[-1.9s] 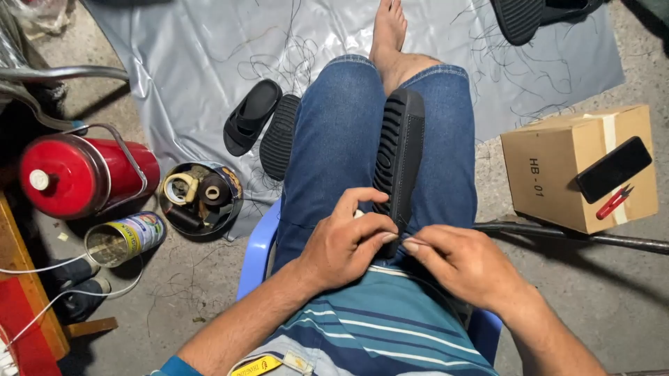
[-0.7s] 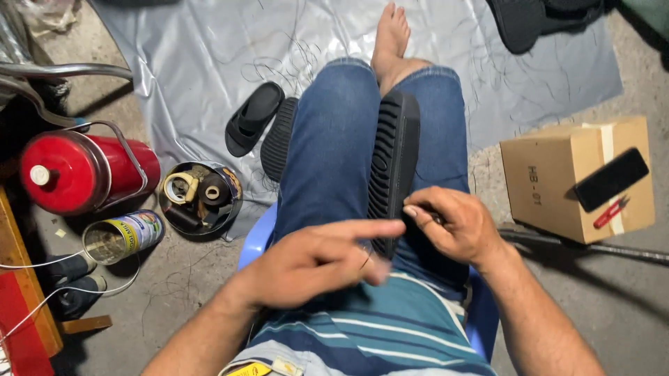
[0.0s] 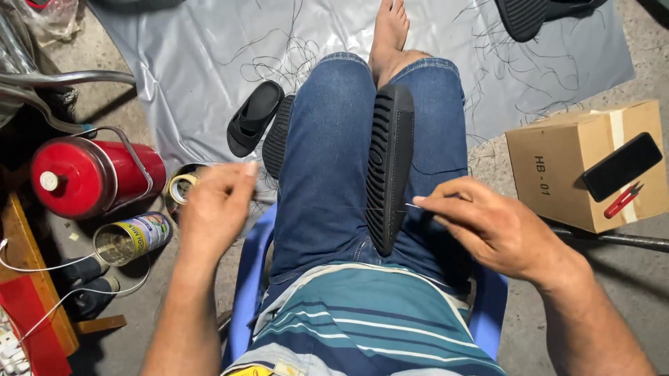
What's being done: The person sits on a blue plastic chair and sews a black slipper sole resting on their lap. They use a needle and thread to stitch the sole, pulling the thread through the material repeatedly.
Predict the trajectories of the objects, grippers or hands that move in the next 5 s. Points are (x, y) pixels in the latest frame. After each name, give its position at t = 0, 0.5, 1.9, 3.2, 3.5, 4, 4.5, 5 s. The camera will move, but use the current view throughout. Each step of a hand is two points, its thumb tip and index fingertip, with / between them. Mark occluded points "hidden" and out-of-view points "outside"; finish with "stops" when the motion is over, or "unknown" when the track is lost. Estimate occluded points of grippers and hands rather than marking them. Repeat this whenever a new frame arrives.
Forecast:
sewing awl needle: (416, 207) (402, 205) (400, 209) hidden hidden (436, 199) (418, 206) hidden
thin black thread: (361, 208) hidden hidden hidden hidden hidden (400, 213) hidden
left hand: (253, 167)/(257, 191) (387, 231)/(382, 166) (390, 230)/(389, 171) (371, 224)/(380, 220) (364, 221)/(386, 197) (403, 233)/(404, 183) (384, 226)/(389, 219) (364, 237)/(375, 202)
right hand: (447, 221)/(420, 203) (437, 217)/(399, 201) (430, 221)/(402, 205) (417, 226)/(392, 203) (415, 226)/(394, 201) (473, 233)/(434, 190) (421, 209)/(418, 208) (578, 166)/(579, 142)

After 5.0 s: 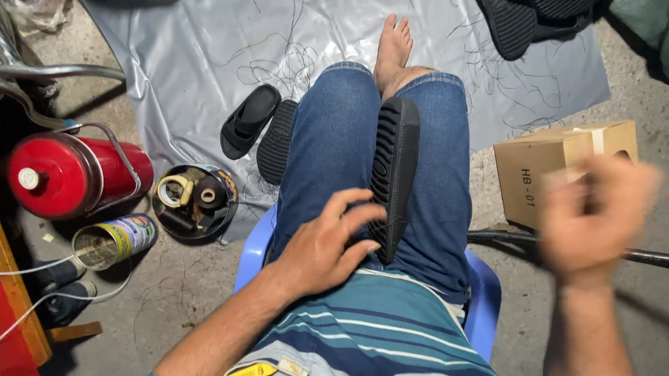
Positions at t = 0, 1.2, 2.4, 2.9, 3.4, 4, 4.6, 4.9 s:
sewing awl needle: hidden (413, 214) (402, 211) (398, 213) hidden hidden (422, 223) (409, 229)
thin black thread: hidden (352, 217) hidden hidden hidden hidden (404, 223) (375, 219)
left hand: (374, 245)/(385, 211) (262, 174)/(245, 178) (399, 232)/(399, 174) (339, 242)/(336, 240) (378, 228)/(386, 222) (359, 224)/(400, 195) (396, 214)/(398, 215) (382, 252)/(385, 247)
right hand: (577, 180)/(579, 158) (444, 231)/(415, 209) (416, 219)/(408, 210) (420, 226)/(408, 218) (420, 228)/(398, 210) (467, 243)/(423, 205) (418, 228)/(410, 225) (412, 243)/(412, 236)

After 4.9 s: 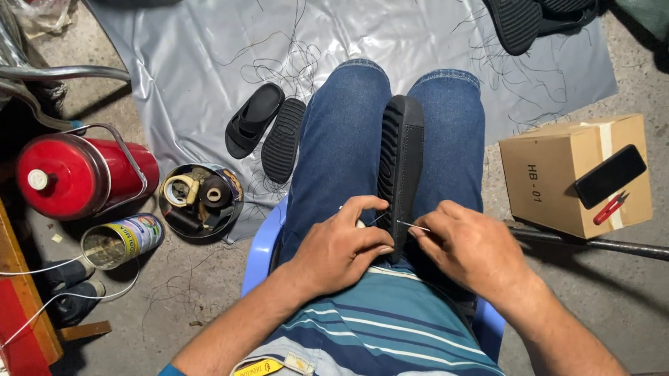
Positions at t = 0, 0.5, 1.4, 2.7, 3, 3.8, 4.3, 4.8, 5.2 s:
sewing awl needle: (414, 226) (420, 221) (431, 211) (405, 209) (402, 206) (403, 205) (406, 207) (402, 206) (421, 208)
thin black thread: (380, 216) (414, 216) hidden hidden hidden hidden hidden hidden hidden
small white thread bobbin: (360, 223) (325, 204) hidden hidden hidden hidden hidden (351, 217) (356, 217)
left hand: (387, 249)/(390, 243) (365, 231)/(378, 203) (358, 225)/(383, 201) (392, 229)/(397, 174) (402, 229)/(401, 167) (375, 203)/(377, 184) (376, 212)/(388, 168) (374, 215)/(364, 190) (383, 215)/(413, 186)
right hand: (417, 240)/(417, 232) (442, 229)/(440, 198) (418, 213)/(415, 204) (429, 219)/(410, 207) (417, 218)/(411, 207) (424, 224)/(411, 205) (431, 220)/(415, 212) (421, 220)/(411, 211) (438, 232)/(420, 212)

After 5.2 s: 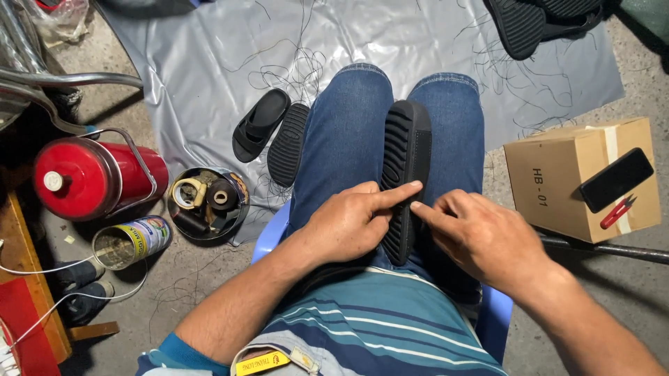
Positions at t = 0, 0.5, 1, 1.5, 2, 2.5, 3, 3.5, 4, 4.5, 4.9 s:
sewing awl needle: (422, 208) (446, 210) (424, 225) (429, 213) (435, 200) (426, 196) (417, 201) (416, 202) (404, 202) (413, 203) (412, 203)
thin black thread: hidden hidden (413, 226) hidden hidden hidden (377, 202) hidden hidden hidden hidden
small white thread bobbin: (358, 217) (365, 216) (371, 216) (335, 202) (291, 186) (246, 169) (197, 152) hidden hidden hidden hidden
left hand: (384, 215)/(414, 186) (417, 223)/(422, 212) (401, 236)/(404, 229) (373, 226)/(391, 203) (399, 251)/(396, 195) (326, 199)/(338, 202) (282, 155)/(251, 135) (400, 231)/(403, 167) (404, 230)/(408, 167) (380, 237)/(385, 235) (387, 218)/(422, 189)
right hand: (439, 233)/(421, 213) (486, 237)/(451, 199) (424, 232)/(421, 222) (459, 216)/(463, 181) (423, 196)/(424, 191) (437, 213)/(430, 186) (451, 216)/(422, 202) (447, 224)/(417, 197) (421, 211)/(417, 202) (435, 224)/(416, 201) (430, 220)/(419, 202)

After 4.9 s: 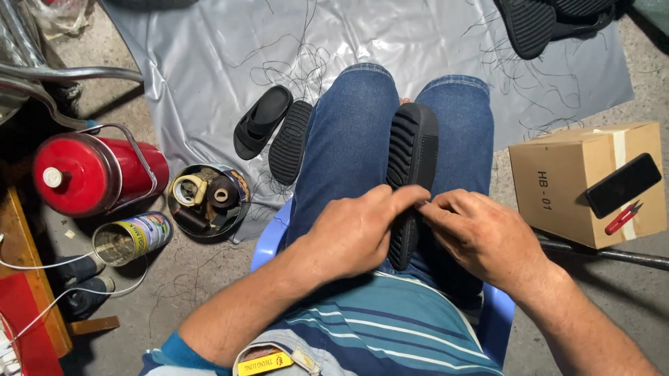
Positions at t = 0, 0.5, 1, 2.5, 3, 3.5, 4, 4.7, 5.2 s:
sewing awl needle: (414, 208) (414, 208) hidden hidden (459, 208) (464, 206) (423, 202) (421, 203) (405, 199)
small white thread bobbin: hidden hidden hidden (374, 222) (366, 209) (358, 194) (350, 179) hidden hidden
left hand: (388, 224)/(425, 195) (391, 218)/(394, 163) (390, 224)/(420, 188) (400, 245)/(407, 240) (384, 299)/(404, 303) (374, 222)/(399, 198) (400, 227)/(407, 174) (410, 228)/(412, 169) (405, 224)/(403, 166)
right hand: (432, 226)/(421, 207) (437, 221)/(417, 209) (432, 237)/(416, 214) (451, 229)/(446, 220) (440, 206)/(435, 197) (449, 221)/(442, 197) (455, 216)/(424, 199) (442, 227)/(423, 199) (425, 209)/(419, 199)

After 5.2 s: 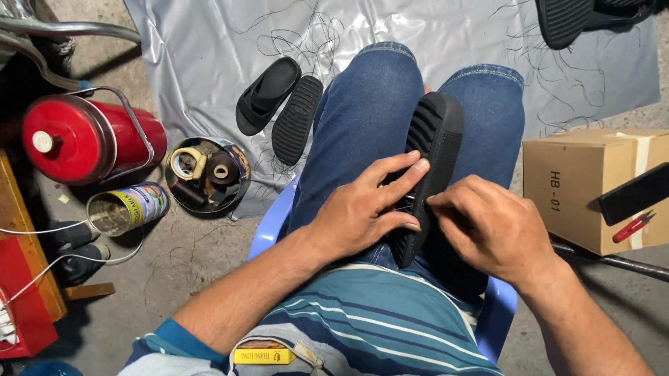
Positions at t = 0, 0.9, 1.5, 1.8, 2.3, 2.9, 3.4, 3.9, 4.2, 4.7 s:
black slipper with ribbed sole: (426, 178) (433, 181) (433, 186) (437, 188) (431, 188) stops
sewing awl needle: (420, 200) (459, 216) (487, 227) (485, 223) (483, 215) (480, 206) (478, 211) (441, 200) (441, 199) (433, 199)
thin black thread: hidden hidden (458, 212) (447, 218) (426, 230) (397, 246) hidden hidden hidden hidden
small white thread bobbin: hidden hidden hidden hidden (362, 193) (409, 262) (378, 206) (356, 167) hidden hidden
left hand: (417, 226)/(423, 166) (403, 220)/(438, 197) (443, 213)/(445, 209) (430, 213)/(433, 208) (400, 245)/(405, 239) (409, 282)/(442, 260) (380, 218)/(404, 201) (406, 219)/(419, 164) (420, 226)/(431, 159) (422, 226)/(436, 160)
right hand: (440, 212)/(435, 202) (449, 232)/(438, 205) (486, 251)/(478, 192) (461, 217)/(455, 225) outside (450, 199)/(447, 191) (457, 231)/(455, 191) (475, 221)/(443, 196) (475, 223)/(442, 196) (451, 210)/(444, 201)

